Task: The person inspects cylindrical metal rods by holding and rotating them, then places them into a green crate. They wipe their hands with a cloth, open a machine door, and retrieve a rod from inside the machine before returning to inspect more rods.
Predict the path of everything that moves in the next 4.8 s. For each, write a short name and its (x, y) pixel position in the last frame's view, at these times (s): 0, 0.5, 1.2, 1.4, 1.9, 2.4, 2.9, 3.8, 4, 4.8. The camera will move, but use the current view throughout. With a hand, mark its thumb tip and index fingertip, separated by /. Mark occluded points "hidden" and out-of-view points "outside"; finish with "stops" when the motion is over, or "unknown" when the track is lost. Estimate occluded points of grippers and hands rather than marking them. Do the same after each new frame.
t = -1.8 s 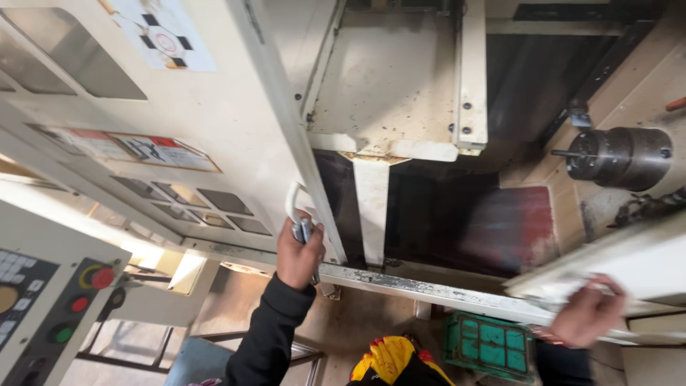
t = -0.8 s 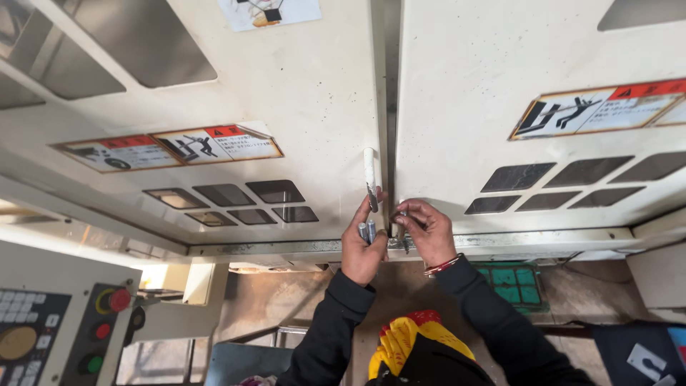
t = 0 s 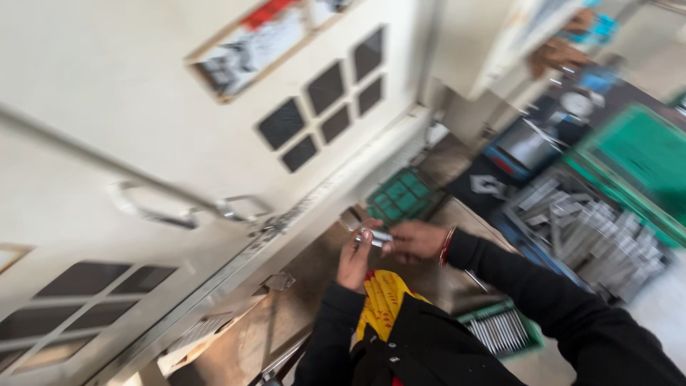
cylindrical steel rod: (375, 240) (460, 243) (421, 200) (416, 206) (444, 197) (460, 184) (444, 230) (527, 160) stops
cylindrical steel rod: (377, 234) (461, 239) (411, 206) (406, 205) (391, 169) (437, 171) (380, 168) (352, 185) (352, 185) (390, 225)
left hand: (366, 233)/(377, 225) (398, 244)/(409, 243) (403, 192)/(415, 194) (401, 188)/(418, 190) (409, 171)/(409, 169) (447, 179)/(450, 160) (387, 167)/(396, 161) (355, 186)/(356, 176) (354, 186)/(356, 176) (391, 213)/(398, 209)
right hand: (385, 249)/(384, 255) (464, 253)/(470, 252) (414, 204)/(404, 206) (413, 206)/(400, 206) (434, 207)/(446, 189) (455, 187)/(462, 167) (443, 231)/(448, 225) (516, 159)/(527, 153) (515, 160)/(525, 158) (513, 163)/(525, 166)

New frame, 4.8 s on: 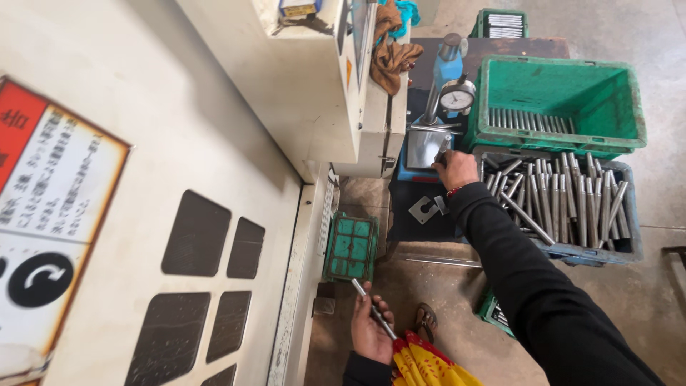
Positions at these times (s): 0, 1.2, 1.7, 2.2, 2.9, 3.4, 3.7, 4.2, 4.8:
cylindrical steel rod: (442, 153) (437, 141) (437, 135) (431, 151) (415, 184) (441, 152) (440, 154) (441, 151) (442, 139)
cylindrical steel rod: (374, 309) (407, 305) (406, 305) (403, 309) (399, 312) (393, 319) (393, 320) (397, 321) (399, 327)
left hand: (364, 296)/(367, 284) (401, 291)/(405, 277) (400, 291)/(404, 278) (398, 295)/(401, 282) (395, 298)/(397, 285) (387, 304)/(389, 291) (387, 305)/(390, 291) (391, 306)/(393, 293) (394, 312)/(397, 300)
right hand: (429, 161)/(441, 156) (425, 149)/(436, 143) (425, 144)/(436, 138) (430, 164)/(437, 161) (409, 182)/(413, 174) (431, 153)/(436, 149) (429, 163)/(438, 157) (430, 156)/(439, 150) (431, 146)/(439, 141)

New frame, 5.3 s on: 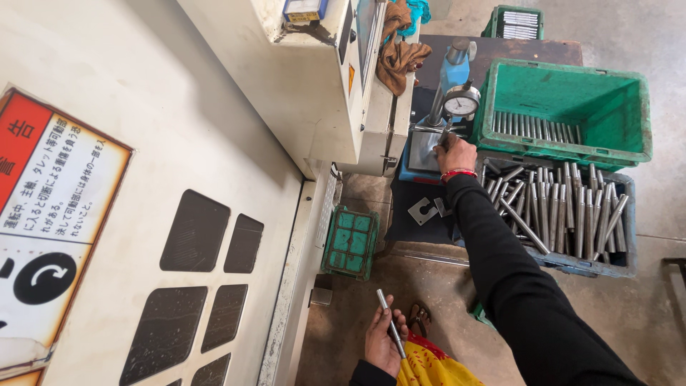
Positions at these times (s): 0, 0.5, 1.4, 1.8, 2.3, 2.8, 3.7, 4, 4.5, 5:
cylindrical steel rod: (444, 137) (379, 241) (314, 278) (290, 289) (294, 289) (302, 293) (303, 301) (304, 300) (311, 303) (315, 307)
cylindrical steel rod: (391, 323) (371, 260) (429, 187) (444, 153) (442, 154) (442, 151) (443, 138) (444, 137) (434, 145) (421, 184)
left hand: (387, 307)/(390, 295) (358, 255)/(365, 240) (317, 264)/(319, 253) (296, 276)/(296, 266) (301, 277)/(301, 268) (309, 281)/(310, 272) (310, 289)/(309, 280) (311, 289)/(311, 279) (317, 291)/(316, 283) (321, 294)/(322, 285)
right hand: (431, 143)/(440, 137) (394, 266)/(393, 257) (424, 184)/(423, 177) (434, 155)/(440, 150) (430, 161)/(440, 155) (430, 158)/(440, 152) (432, 143)/(441, 137) (431, 142)/(441, 136) (428, 147)/(437, 143) (414, 188)/(418, 176)

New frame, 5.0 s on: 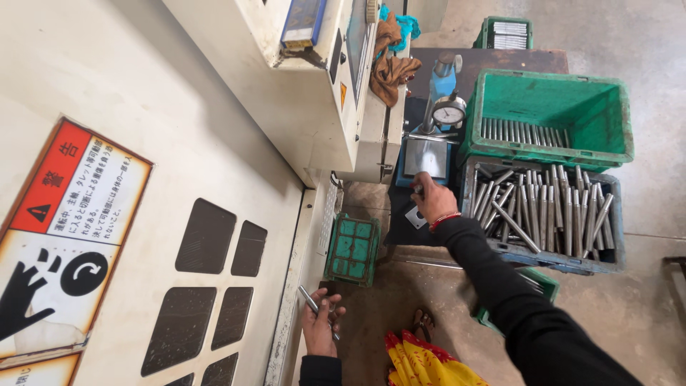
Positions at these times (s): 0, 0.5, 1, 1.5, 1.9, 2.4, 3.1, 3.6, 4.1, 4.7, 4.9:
cylindrical steel rod: (318, 312) (317, 322) (322, 319) (331, 312) (335, 317) (334, 324) (331, 325) (335, 324) (341, 325) stops
cylindrical steel rod: (418, 190) (440, 160) (439, 157) (439, 158) (438, 149) (438, 144) (439, 146) (438, 148) (438, 160) (438, 147) (437, 146)
left hand: (324, 299)/(325, 291) (322, 306)/(322, 298) (327, 305)/(328, 297) (338, 298)/(338, 291) (340, 304)/(341, 297) (339, 310)/(340, 301) (336, 311)/(337, 304) (341, 309)/(342, 303) (346, 310)/(348, 303) (349, 307)/(350, 300) (350, 307)/(351, 300)
right hand: (411, 193)/(415, 182) (433, 158)/(438, 156) (427, 165)/(437, 159) (426, 164)/(437, 157) (426, 155)/(438, 149) (426, 150)/(438, 143) (423, 152)/(438, 141) (426, 156)/(432, 149) (426, 165)/(435, 160) (426, 152)/(434, 147) (426, 151)/(434, 145)

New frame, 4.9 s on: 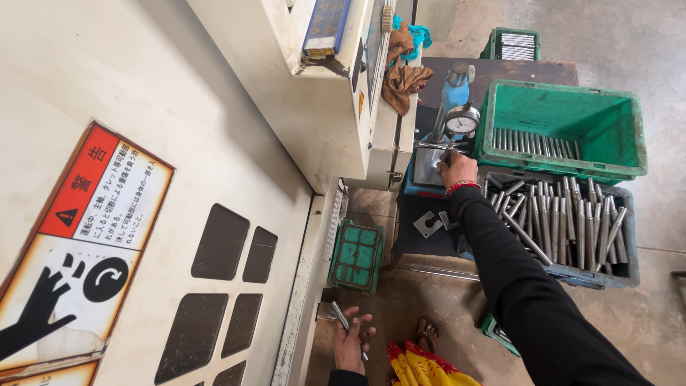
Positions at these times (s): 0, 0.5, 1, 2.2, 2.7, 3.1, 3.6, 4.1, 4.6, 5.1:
cylindrical steel rod: (349, 330) (348, 330) (346, 330) (352, 319) (336, 304) (336, 314) (394, 324) (450, 280) (487, 266) (473, 254)
cylindrical steel rod: (446, 154) (446, 155) (448, 151) (399, 242) (348, 309) (346, 304) (443, 306) (469, 280) (498, 271) (490, 257)
flat C-shaped metal snap gauge: (428, 224) (428, 224) (428, 224) (428, 224) (428, 224) (428, 224) (428, 224) (428, 224) (428, 224) (408, 236)
left hand: (355, 314)/(356, 307) (355, 314)/(356, 308) (352, 316)/(354, 309) (345, 302)/(354, 295) (336, 301)/(338, 281) (338, 309)/(342, 287) (393, 313)/(398, 299) (441, 266)/(464, 284) (417, 220)/(389, 209) (396, 233)/(381, 223)
right hand: (434, 159)/(442, 153) (435, 160)/(442, 154) (432, 155)/(442, 151) (398, 244)/(403, 236) (364, 325)/(355, 300) (374, 333)/(369, 307) (440, 286)/(431, 287) (470, 285)/(470, 268) (487, 265)/(478, 274) (480, 254)/(468, 258)

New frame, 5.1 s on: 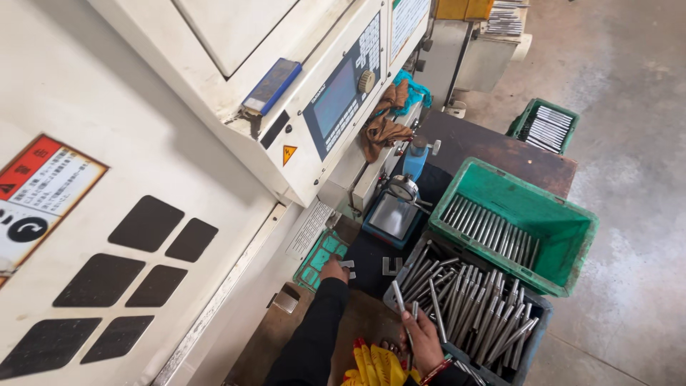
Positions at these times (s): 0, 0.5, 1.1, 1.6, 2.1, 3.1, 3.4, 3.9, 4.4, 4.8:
cylindrical steel rod: (402, 308) (389, 312) (240, 356) outside outside outside (235, 363) outside outside outside
cylindrical steel rod: (415, 316) (400, 314) (266, 331) (224, 376) outside outside (210, 385) (235, 380) outside outside
flat C-shaped metal snap gauge: (346, 269) (321, 302) (238, 379) outside outside outside outside outside outside outside
left hand: (347, 262)/(339, 248) (313, 286)/(317, 280) (244, 340)/(252, 325) outside/(210, 379) outside outside outside outside outside outside
right hand: (406, 310)/(397, 310) (390, 306)/(384, 317) (255, 354)/(255, 347) outside outside (167, 376)/outside (205, 383)/(196, 385) outside outside outside

